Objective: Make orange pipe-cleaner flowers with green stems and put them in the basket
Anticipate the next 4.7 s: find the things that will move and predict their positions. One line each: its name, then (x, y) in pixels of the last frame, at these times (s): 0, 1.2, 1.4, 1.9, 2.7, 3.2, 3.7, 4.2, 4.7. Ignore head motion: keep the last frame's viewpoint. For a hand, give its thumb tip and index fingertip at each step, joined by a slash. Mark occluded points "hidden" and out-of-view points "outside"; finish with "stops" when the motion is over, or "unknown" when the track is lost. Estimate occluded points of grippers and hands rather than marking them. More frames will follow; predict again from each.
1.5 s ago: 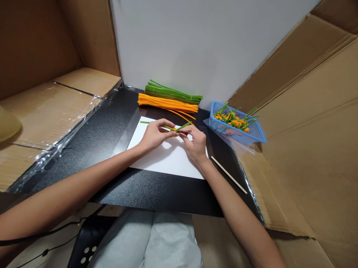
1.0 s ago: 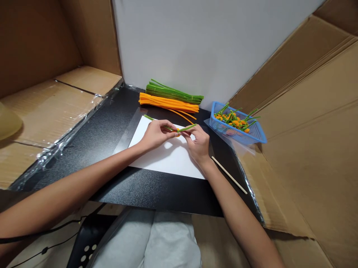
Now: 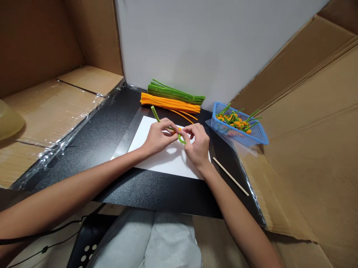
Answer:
left hand: (181, 135)/(180, 133) (180, 132)/(175, 124) (183, 132)/(174, 123) (176, 127)/(177, 116) (178, 133)/(179, 131) (181, 135)/(183, 136) (178, 138)/(179, 138) (181, 134)/(176, 132) (183, 134)/(179, 131)

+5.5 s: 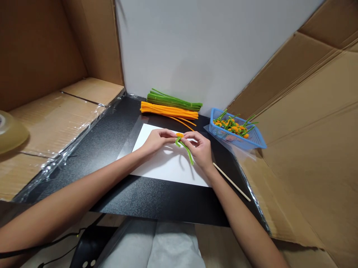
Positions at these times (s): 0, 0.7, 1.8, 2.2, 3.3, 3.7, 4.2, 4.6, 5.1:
orange pipe-cleaner flower with green stem: (180, 138) (182, 142) (182, 139) (183, 144) (185, 144) (185, 143) (187, 140) (189, 137) (186, 136)
left hand: (180, 141)/(176, 138) (182, 143)/(180, 141) (183, 142)/(178, 137) (181, 144)/(180, 143) (181, 147)/(183, 146) (181, 142)/(180, 143) (182, 138)/(179, 145) (186, 137)/(183, 139) (182, 139)/(181, 140)
right hand: (182, 139)/(183, 139) (180, 140)/(183, 146) (183, 141)/(182, 137) (181, 147)/(182, 144) (185, 149)/(186, 145) (185, 148)/(185, 144) (185, 142)/(185, 142) (186, 140)/(188, 139) (186, 139)/(187, 138)

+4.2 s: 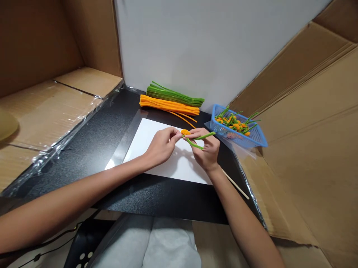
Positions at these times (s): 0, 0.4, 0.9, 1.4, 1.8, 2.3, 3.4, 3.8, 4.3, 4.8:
orange pipe-cleaner flower with green stem: (187, 136) (190, 133) (187, 132) (184, 131) (186, 134) (183, 138) (181, 134) (181, 133) (182, 129) (181, 129)
left hand: (183, 134)/(179, 141) (187, 133)/(184, 135) (183, 135)/(182, 135) (184, 132)/(179, 131) (186, 137)/(187, 133) (187, 142)/(183, 139) (184, 132)/(180, 127) (182, 130)/(180, 131) (187, 134)/(190, 129) (188, 134)/(188, 133)
right hand: (186, 138)/(185, 138) (187, 136)/(188, 135) (186, 134)/(188, 133) (187, 135)/(189, 128) (189, 131)/(193, 127) (187, 132)/(191, 127) (188, 134)/(182, 132) (185, 138)/(181, 133) (185, 135)/(183, 128) (188, 134)/(183, 129)

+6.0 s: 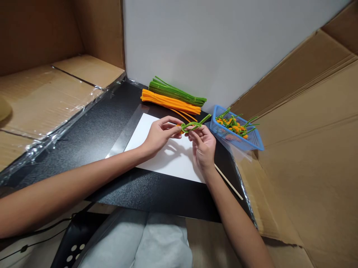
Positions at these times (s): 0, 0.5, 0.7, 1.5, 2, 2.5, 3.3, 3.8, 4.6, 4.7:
left hand: (185, 129)/(183, 125) (185, 132)/(184, 131) (188, 134)/(185, 134) (186, 131)/(184, 127) (187, 131)/(184, 130) (185, 130)/(181, 130) (186, 140)/(185, 137) (186, 136)/(182, 131) (184, 136)/(182, 134) (184, 135)/(182, 135)
right hand: (188, 131)/(191, 129) (187, 133)/(184, 127) (187, 132)/(183, 128) (184, 133)/(184, 131) (184, 133)/(182, 132) (184, 133)/(181, 133) (183, 138)/(186, 144) (184, 132)/(183, 134) (182, 136)/(183, 132) (182, 135)/(183, 133)

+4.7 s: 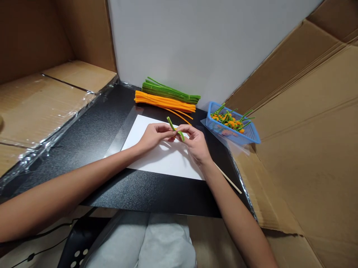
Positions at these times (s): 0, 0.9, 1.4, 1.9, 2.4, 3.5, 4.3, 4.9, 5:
orange pipe-cleaner flower with green stem: (177, 132) (175, 131) (176, 131) (171, 136) (171, 135) (173, 135) (179, 131) stops
left hand: (178, 133)/(176, 133) (177, 125)/(174, 126) (176, 126)/(171, 124) (180, 126)/(173, 119) (181, 125)/(174, 118) (179, 123)/(174, 115) (181, 130)/(181, 127) stops
right hand: (176, 134)/(177, 132) (176, 133)/(179, 129) (178, 133)/(180, 130) (174, 139)/(175, 139) (174, 142)/(175, 142) (174, 139)/(177, 122) (180, 133)/(178, 121) (185, 128)/(185, 127) (184, 129)/(185, 127)

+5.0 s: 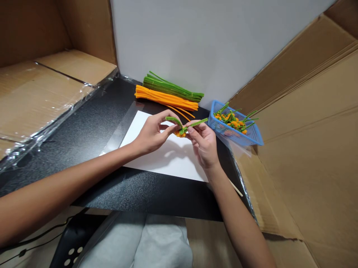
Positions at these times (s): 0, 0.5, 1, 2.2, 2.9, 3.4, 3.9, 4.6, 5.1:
left hand: (185, 127)/(182, 125) (186, 133)/(183, 120) (183, 133)/(184, 117) (177, 130)/(184, 131) (182, 134)/(184, 126) (181, 127)/(179, 121) (182, 126)/(178, 122) (182, 126)/(177, 119) (181, 129)/(177, 125)
right hand: (188, 127)/(188, 126) (185, 128)/(182, 123) (178, 135)/(181, 121) (181, 133)/(181, 131) (183, 130)/(186, 128) (183, 130)/(181, 126) (184, 130)/(180, 130) stops

